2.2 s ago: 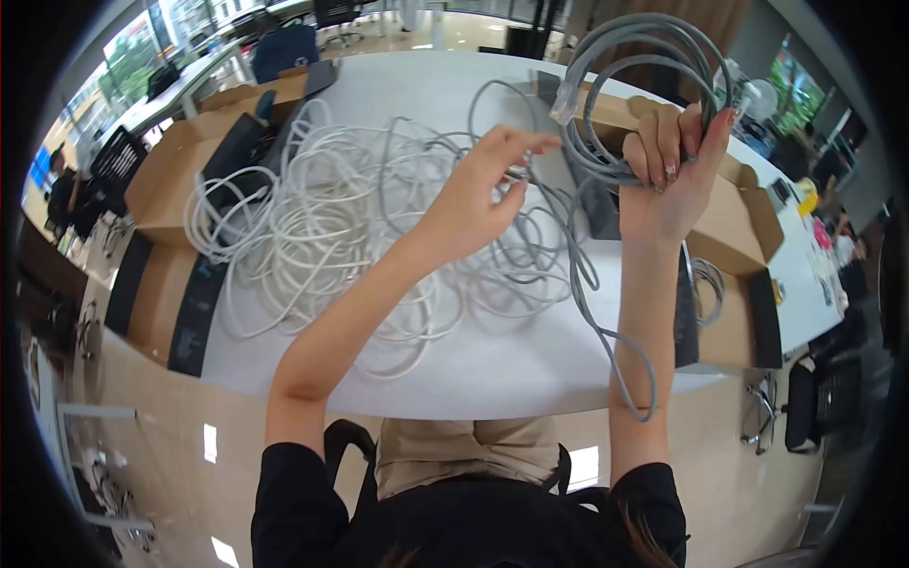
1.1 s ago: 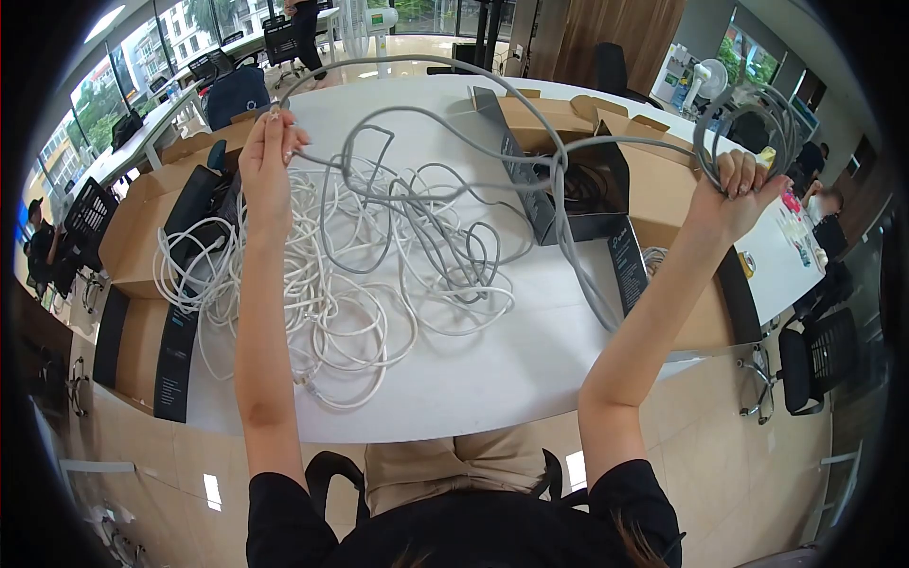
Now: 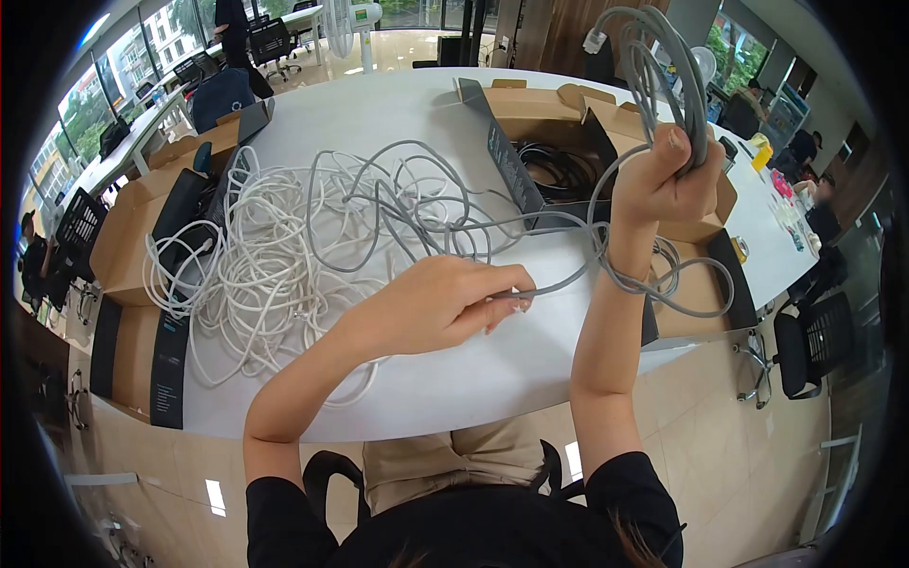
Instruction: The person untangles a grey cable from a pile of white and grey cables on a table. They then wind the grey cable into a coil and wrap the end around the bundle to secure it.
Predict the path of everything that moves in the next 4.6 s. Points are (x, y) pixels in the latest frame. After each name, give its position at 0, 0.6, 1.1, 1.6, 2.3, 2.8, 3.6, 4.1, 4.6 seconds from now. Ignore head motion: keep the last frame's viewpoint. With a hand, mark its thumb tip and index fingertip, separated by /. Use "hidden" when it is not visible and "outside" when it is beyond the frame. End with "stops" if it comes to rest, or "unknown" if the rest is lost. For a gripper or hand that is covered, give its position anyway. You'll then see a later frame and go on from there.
grey network cable: (665, 97) (474, 123) (558, 92) (697, 96) (702, 92) (628, 61) (490, 93) (388, 175) (281, 130)
left hand: (507, 303)/(520, 299) (530, 278)/(544, 272) (447, 236)/(468, 208) (454, 218)/(460, 199) (376, 150)/(384, 134) (368, 161)/(373, 117) (351, 175)/(399, 105) (342, 139)/(374, 138) (204, 127)/(224, 126)
right hand: (667, 119)/(668, 127) (435, 198)/(517, 170) (523, 139)/(578, 130) (792, 206)/(714, 186) (812, 186)/(739, 202) (723, 116)/(675, 150) (590, 73)/(551, 121) (417, 128)/(409, 150) (381, 218)/(378, 225)

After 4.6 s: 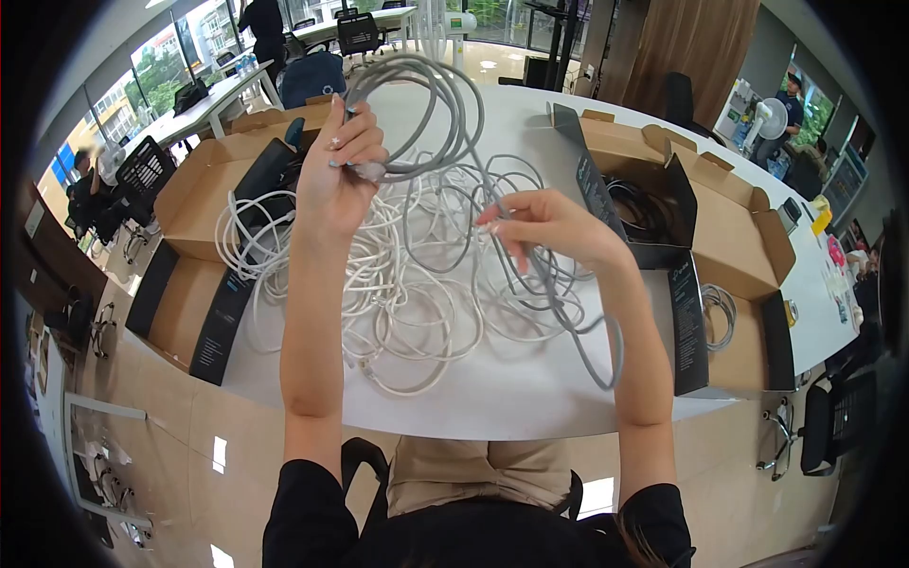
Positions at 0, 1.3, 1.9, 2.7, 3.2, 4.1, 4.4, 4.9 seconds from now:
grey network cable: (415, 121) (417, 137) (481, 161) (476, 157) (475, 151) (456, 134) (437, 148) (448, 151)
left hand: (332, 98)/(357, 103) (437, 130)/(413, 128) (435, 133)/(459, 138) (489, 201)/(477, 165) (474, 167)/(473, 166) (415, 129)/(445, 134) (408, 146)/(441, 150) (476, 159)/(472, 160)
right hand: (496, 226)/(487, 232) (509, 181)/(506, 238) (548, 171)/(523, 194) (493, 184)/(512, 196) (500, 213)/(496, 195) (509, 174)/(510, 173) (477, 201)/(479, 201) (484, 193)/(491, 199)

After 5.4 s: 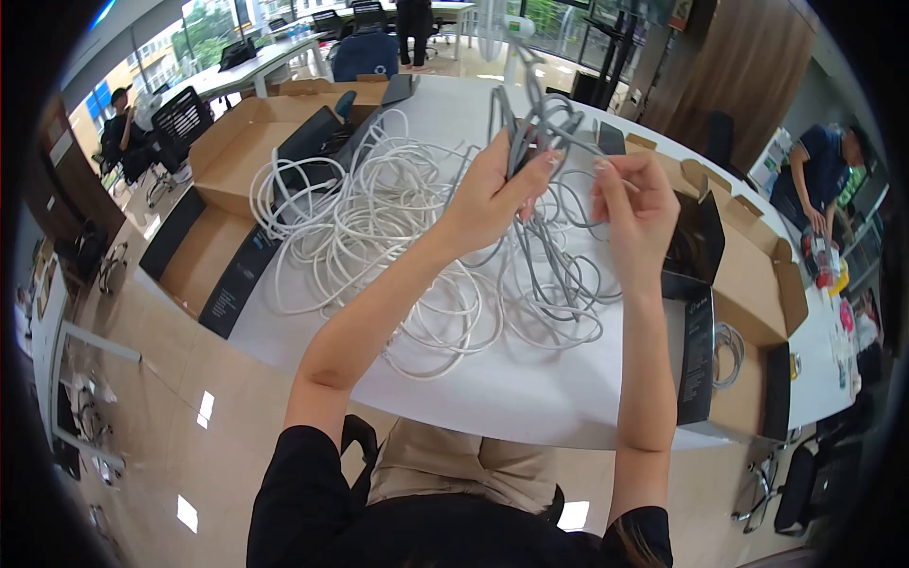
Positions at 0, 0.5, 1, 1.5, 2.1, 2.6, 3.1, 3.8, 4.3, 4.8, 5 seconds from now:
grey network cable: (534, 135) (370, 345) (246, 414) (203, 376) (266, 251) (336, 202) (397, 146) (518, 347) (340, 190) (401, 171) (446, 215)
left hand: (550, 156)/(551, 156) (327, 439)/(350, 399) (191, 483)/(219, 466) (197, 441)/(209, 409) (248, 280)/(273, 269) (357, 252)/(360, 238) (412, 211)/(413, 185) (450, 359)/(489, 361) (224, 204)/(227, 212) (298, 219)/(345, 212) (367, 253)/(414, 251)
right hand: (602, 168)/(605, 174) (622, 180)/(622, 176) (454, 319)/(433, 256) (472, 503)/(371, 400) (516, 218)/(520, 189) (504, 197)/(502, 223) (556, 146)/(528, 155) (710, 128)/(717, 118) (542, 143)/(549, 142) (494, 288)/(459, 142) (520, 314)/(532, 98)

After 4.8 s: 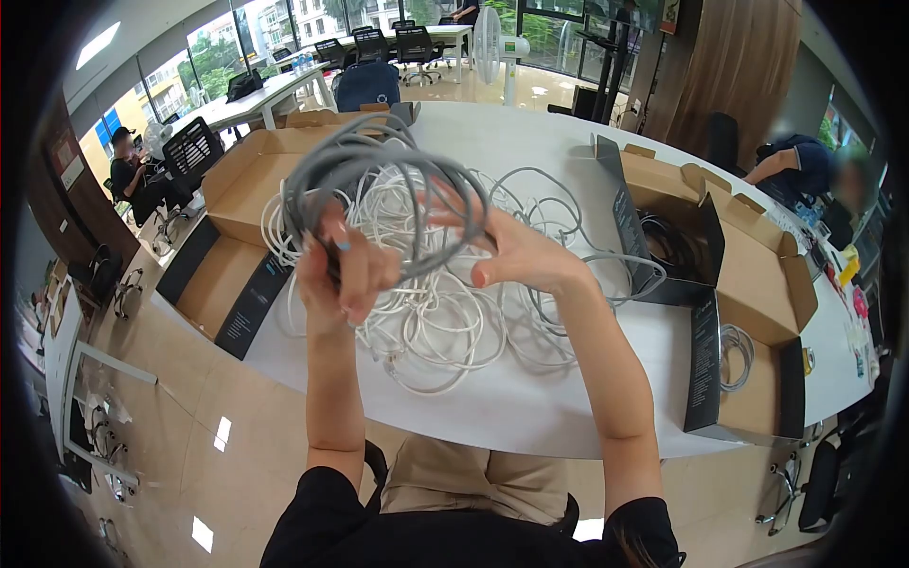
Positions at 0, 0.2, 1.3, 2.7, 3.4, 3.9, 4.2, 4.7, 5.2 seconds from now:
grey network cable: (384, 199) (427, 235) (490, 229) (517, 166) (422, 130) (385, 116) (378, 101) (524, 189) (517, 198)
left hand: (298, 243)/(337, 236) (358, 271)/(401, 269) (456, 294)/(447, 233) (462, 106)/(480, 127) (352, 79)/(363, 105) (330, 95)/(350, 95) (411, 91)/(404, 87) (529, 193)/(539, 208) (435, 135)/(466, 174)
right hand: (475, 300)/(446, 168) (505, 324)/(505, 121) (537, 180)/(525, 160) (569, 154)/(572, 163) (536, 204)/(542, 208) (516, 182)/(511, 166) (495, 211)/(497, 201) (559, 205)/(595, 181) (675, 150)/(666, 160)

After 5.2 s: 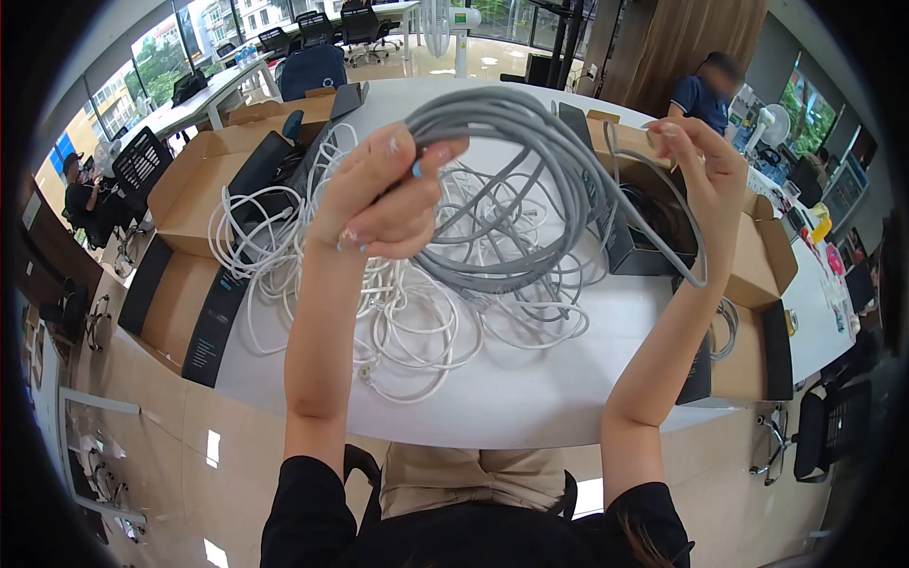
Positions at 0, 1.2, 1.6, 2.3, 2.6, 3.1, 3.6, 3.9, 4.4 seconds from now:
grey network cable: (494, 189) (325, 83) (453, 108) (536, 176) (533, 168) (567, 221) (547, 224) (416, 133) (251, 101)
left hand: (386, 120)/(432, 169) (297, 80)/(317, 75) (500, 141)/(490, 115) (461, 170)/(527, 195) (371, 127)/(462, 182) (476, 271)/(576, 240) (521, 208)/(556, 246) (324, 135)/(330, 84) (193, 130)/(169, 117)
right hand: (671, 124)/(657, 134) (484, 207)/(471, 189) (520, 185)/(525, 151) (533, 191)/(547, 139) (564, 164)/(560, 134) (569, 178)/(557, 174) (567, 161)/(547, 164) (598, 114)/(575, 122) (418, 238)/(401, 203)

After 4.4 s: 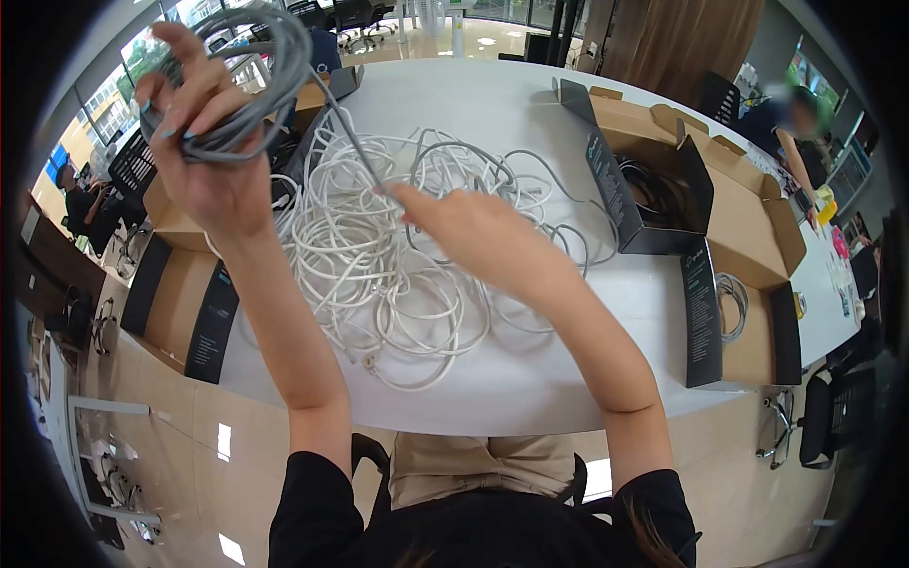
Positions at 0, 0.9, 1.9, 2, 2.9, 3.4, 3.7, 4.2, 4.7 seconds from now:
grey network cable: (230, 85) (489, 119) (387, 92) (340, 90) (379, 84) (503, 181) (500, 271) (543, 302) (471, 124)
left hand: (167, 121)/(143, 111) (523, 168)/(539, 166) (229, 60)/(276, 57) (204, 70)/(258, 55) (445, 79)/(442, 81) (513, 311)/(525, 264) (447, 456)/(475, 423) (572, 234)/(571, 351) (391, 62)/(420, 139)
right hand: (418, 220)/(398, 184) (560, 175)/(572, 150) (500, 114)/(445, 153) (499, 114)/(436, 158) (534, 184)/(521, 145) (557, 144)/(571, 64) (658, 357)/(560, 66) (596, 272)/(630, 163) (555, 97)/(545, 38)

